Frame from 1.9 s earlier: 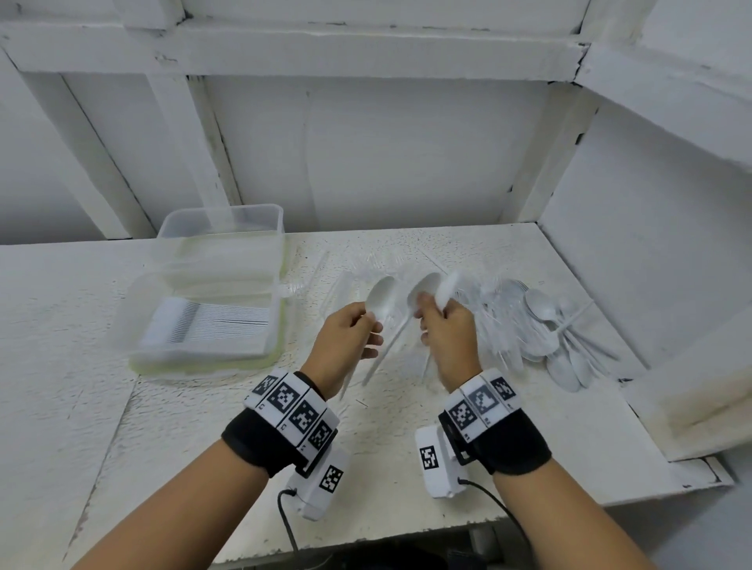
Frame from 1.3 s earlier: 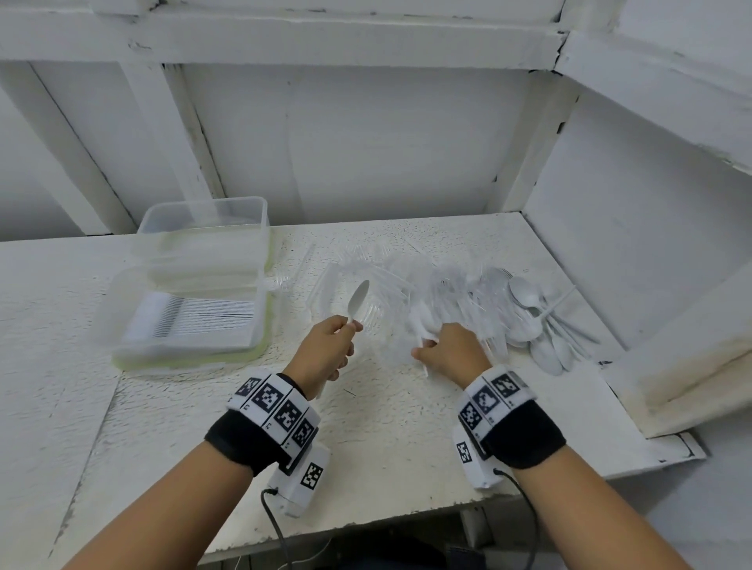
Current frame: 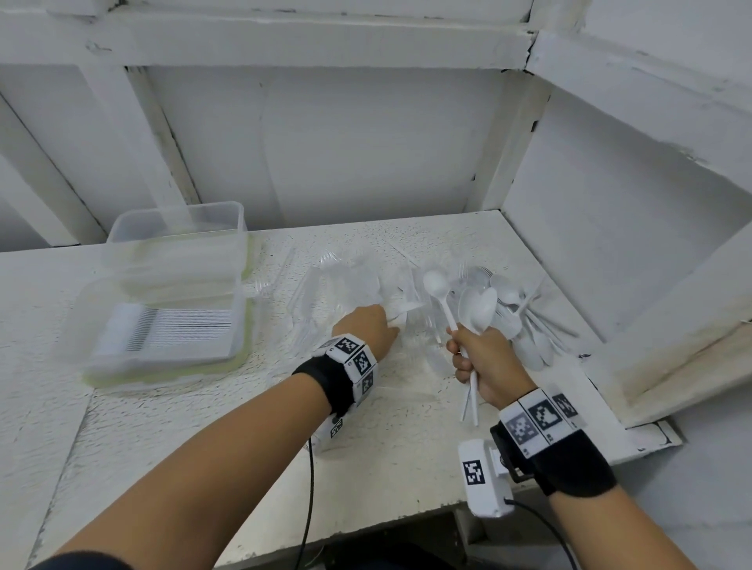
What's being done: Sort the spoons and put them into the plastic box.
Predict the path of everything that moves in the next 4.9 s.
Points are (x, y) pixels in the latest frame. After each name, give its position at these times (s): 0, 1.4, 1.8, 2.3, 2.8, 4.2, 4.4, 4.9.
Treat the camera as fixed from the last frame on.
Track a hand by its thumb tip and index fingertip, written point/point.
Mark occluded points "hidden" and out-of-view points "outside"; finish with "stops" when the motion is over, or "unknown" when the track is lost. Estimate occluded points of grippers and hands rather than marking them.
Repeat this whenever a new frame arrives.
bunch of white plastic spoons: hidden (300, 313) (302, 334) (300, 335) (288, 338) (312, 325) (310, 328) (312, 332)
handful of white plastic spoons: (462, 335) (421, 309) (392, 279) (360, 303) (389, 291) (351, 329) (359, 323) (352, 311)
left hand: (396, 324)/(380, 330) (297, 328)/(304, 337) (295, 352)/(300, 359) (311, 325)/(327, 336) (300, 334)/(301, 366) (314, 313)/(337, 321) (312, 315)/(330, 322) (317, 317)/(336, 323)
right hand: (451, 330)/(449, 333) (396, 303)/(398, 314) (356, 271)/(365, 281) (326, 299)/(337, 316) (369, 293)/(359, 303) (328, 336)/(328, 343) (332, 334)/(333, 339) (336, 311)/(338, 323)

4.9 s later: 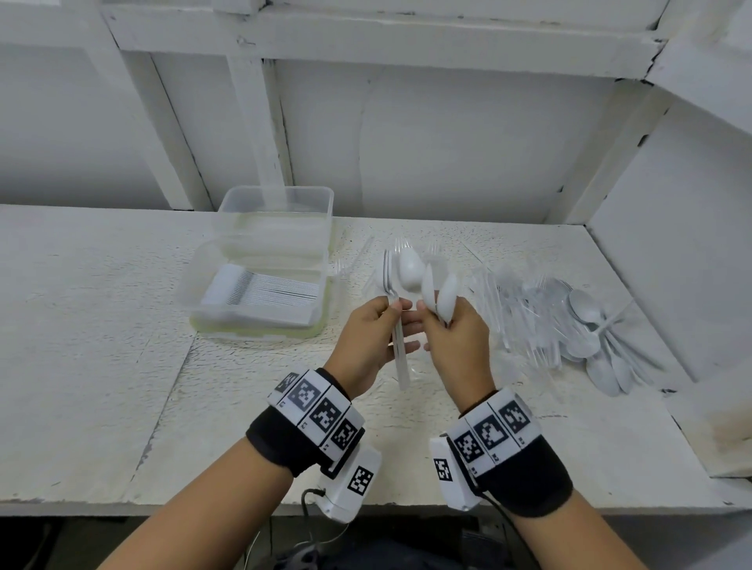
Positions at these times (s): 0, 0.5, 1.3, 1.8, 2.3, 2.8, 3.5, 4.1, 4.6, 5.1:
bunch of white plastic spoons: (395, 313) (384, 319) (392, 319) (354, 288) (330, 249) (267, 252) hidden hidden hidden hidden
left hand: (401, 300)/(418, 308) (390, 312)/(408, 317) (398, 313)/(415, 323) (361, 282)/(373, 282) (296, 273)/(306, 284) (220, 265)/(229, 266) (221, 257)/(231, 260) (242, 236)/(248, 241) (435, 268)/(437, 274) (473, 318)/(461, 319)
right hand: (421, 297)/(423, 308) (415, 301)/(418, 295) (398, 298)/(386, 301) (363, 312)/(364, 282) (355, 261)/(349, 250) (297, 247)/(293, 247) (296, 269)/(297, 280) (291, 247)/(290, 244) (483, 293)/(475, 288) (506, 317)/(496, 314)

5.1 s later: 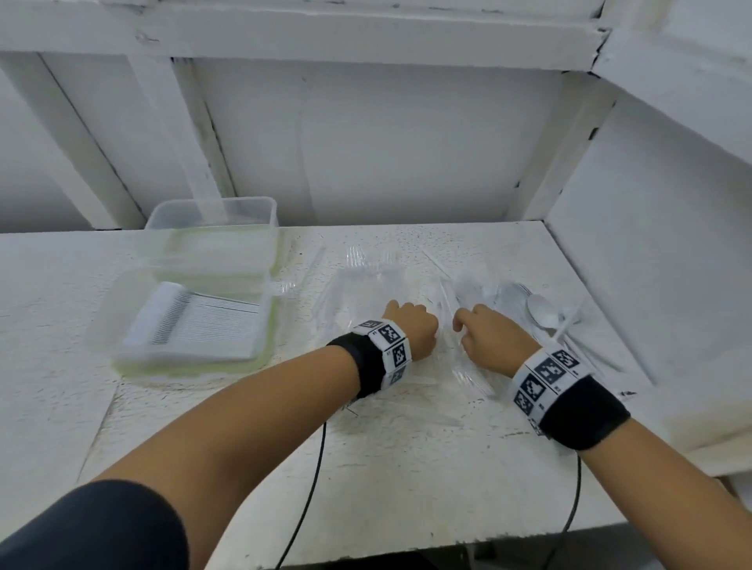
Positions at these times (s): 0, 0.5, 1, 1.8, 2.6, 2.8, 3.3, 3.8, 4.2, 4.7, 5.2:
bunch of white plastic spoons: hidden hidden (360, 280) (330, 284) (364, 289) (364, 296) (348, 301) (347, 300) (348, 305) (353, 303) (426, 255)
handful of white plastic spoons: hidden hidden hidden hidden (490, 291) (462, 298) (390, 330) (427, 268) (439, 291) (454, 279) (535, 249)
left hand: (430, 333)/(420, 333) (431, 328)/(417, 329) (334, 301)/(337, 308) (315, 303)/(316, 308) (348, 310)/(352, 314) (348, 316)/(352, 320) (333, 322)/(335, 328) (333, 321)/(336, 326) (335, 326)/(337, 331) (340, 323)/(342, 329) (415, 283)/(412, 292)
right hand: (464, 330)/(454, 326) (466, 324)/(456, 329) (454, 275)/(448, 276) (421, 276)/(422, 277) (495, 302)/(496, 321) (471, 309)/(477, 306) (400, 336)/(402, 314) (437, 283)/(438, 306) (450, 306)/(456, 310) (458, 299)/(462, 310) (522, 257)/(511, 260)

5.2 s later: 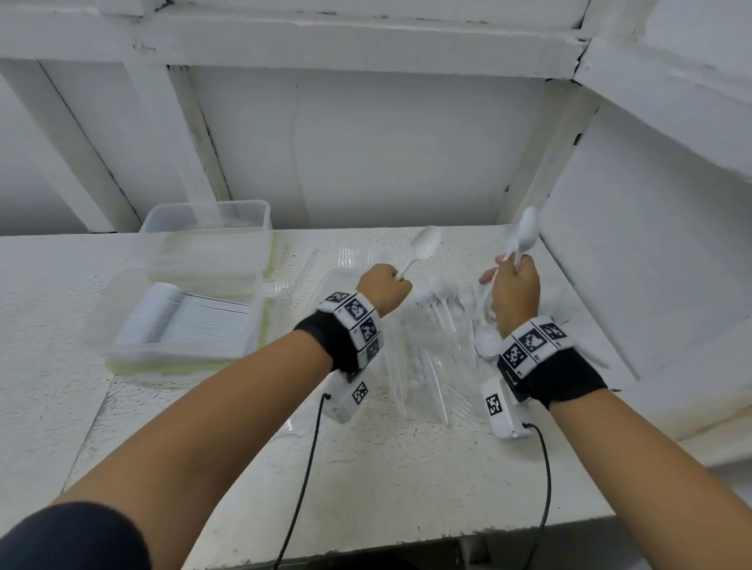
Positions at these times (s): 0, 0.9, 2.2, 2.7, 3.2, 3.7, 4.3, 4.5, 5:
bunch of white plastic spoons: (415, 255) (427, 253) (435, 274) (431, 276) (425, 270) (423, 268) (410, 248) (400, 221) (366, 236)
handful of white plastic spoons: (519, 249) (499, 289) (490, 284) (478, 278) (477, 279) (479, 280) (481, 298) (484, 290) (436, 237)
left hand: (404, 283)/(401, 291) (427, 266)/(424, 276) (433, 292)/(416, 291) (431, 293)/(411, 294) (423, 287)/(408, 294) (420, 281)/(411, 287) (421, 270)/(410, 273) (410, 242)/(409, 238) (372, 252)/(379, 248)
right hand: (508, 257)/(497, 260) (484, 286)/(478, 292) (479, 284)/(474, 291) (470, 296)/(465, 302) (473, 295)/(467, 300) (471, 297)/(466, 304) (475, 296)/(469, 304) (476, 287)/(472, 294) (406, 238)/(415, 251)

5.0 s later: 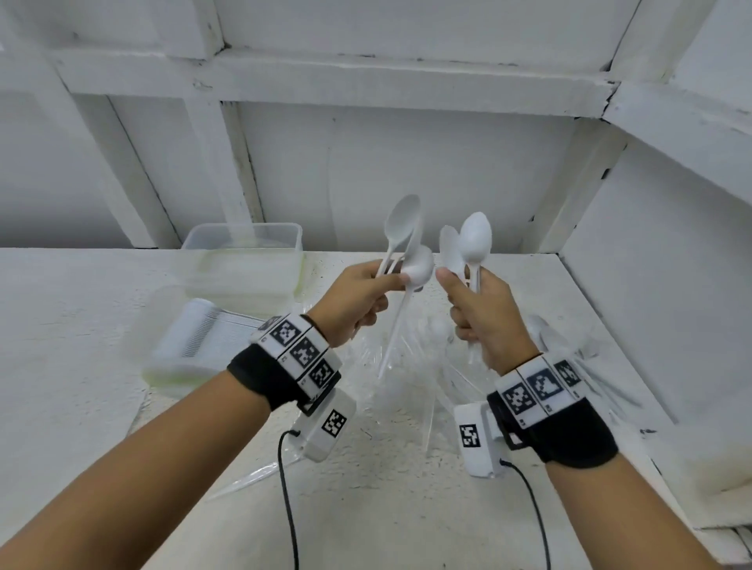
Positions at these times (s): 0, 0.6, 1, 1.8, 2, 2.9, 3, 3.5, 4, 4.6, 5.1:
bunch of white plastic spoons: (399, 264) (317, 323) (319, 335) (322, 366) (324, 363) (324, 356) (323, 359) (338, 359) (316, 357) (304, 355) (267, 374)
handful of white plastic spoons: (469, 268) (398, 302) (371, 308) (391, 311) (390, 310) (378, 329) (360, 322) hidden hidden hidden hidden
left hand: (404, 280)/(412, 276) (327, 325)/(339, 332) (330, 343)/(346, 341) (321, 332)/(339, 363) (324, 339)/(344, 367) (329, 348)/(347, 360) (332, 351)/(348, 363) (345, 358)/(361, 371) (337, 355)/(343, 377) (316, 359)/(312, 382) (273, 383)/(273, 357)
right hand: (438, 268)/(447, 281) (367, 296)/(380, 311) (347, 300)/(346, 320) (361, 318)/(372, 326) (359, 316)/(366, 322) (370, 322)/(365, 318) (363, 330)/(352, 328) (344, 339)/(334, 344) (335, 345)/(328, 365) (317, 385)/(314, 353) (288, 384)/(295, 377)

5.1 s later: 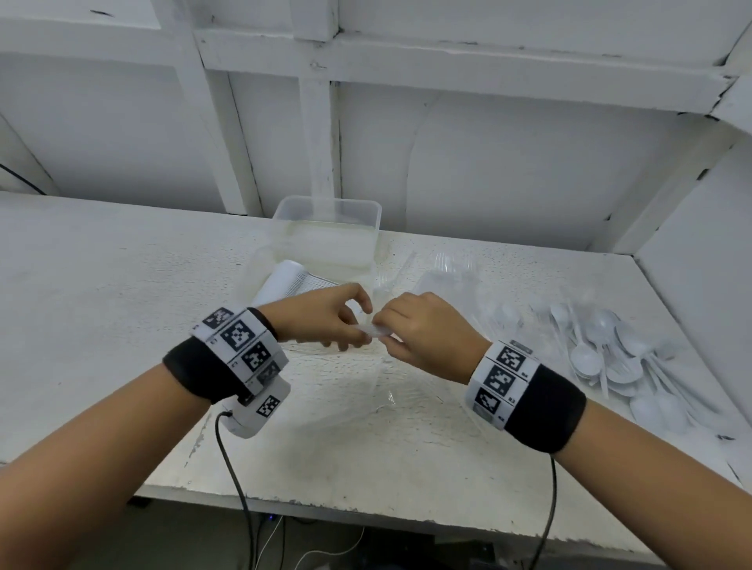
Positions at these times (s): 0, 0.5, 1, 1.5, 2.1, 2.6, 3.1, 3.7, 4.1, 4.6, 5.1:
bunch of white plastic spoons: (369, 324) (297, 286) (299, 312) (305, 311) stops
white plastic spoon: hidden hidden hidden hidden hidden hidden hidden (542, 314) (596, 265) (565, 281) (508, 290)
white plastic spoon: hidden hidden hidden hidden hidden hidden hidden (521, 316) (519, 312) (518, 284) (468, 264)
left hand: (371, 334)/(370, 313) (251, 259)/(249, 261) (243, 275)/(249, 264) (244, 258)/(244, 253) (494, 282)/(493, 286) (510, 368)/(515, 348) (482, 360)/(496, 339) (495, 308)/(500, 302) (522, 323)/(498, 311) (518, 293)/(507, 302) (470, 258)/(465, 267)
right hand: (383, 337)/(386, 334) (317, 288)/(317, 286) (316, 311)/(317, 308) (313, 283)/(318, 290) (559, 308)/(554, 313) (533, 345)/(518, 329) (501, 310)/(519, 322) (535, 272)/(557, 287) (593, 245)/(585, 255) (558, 291)/(553, 289) (506, 306)/(523, 311)

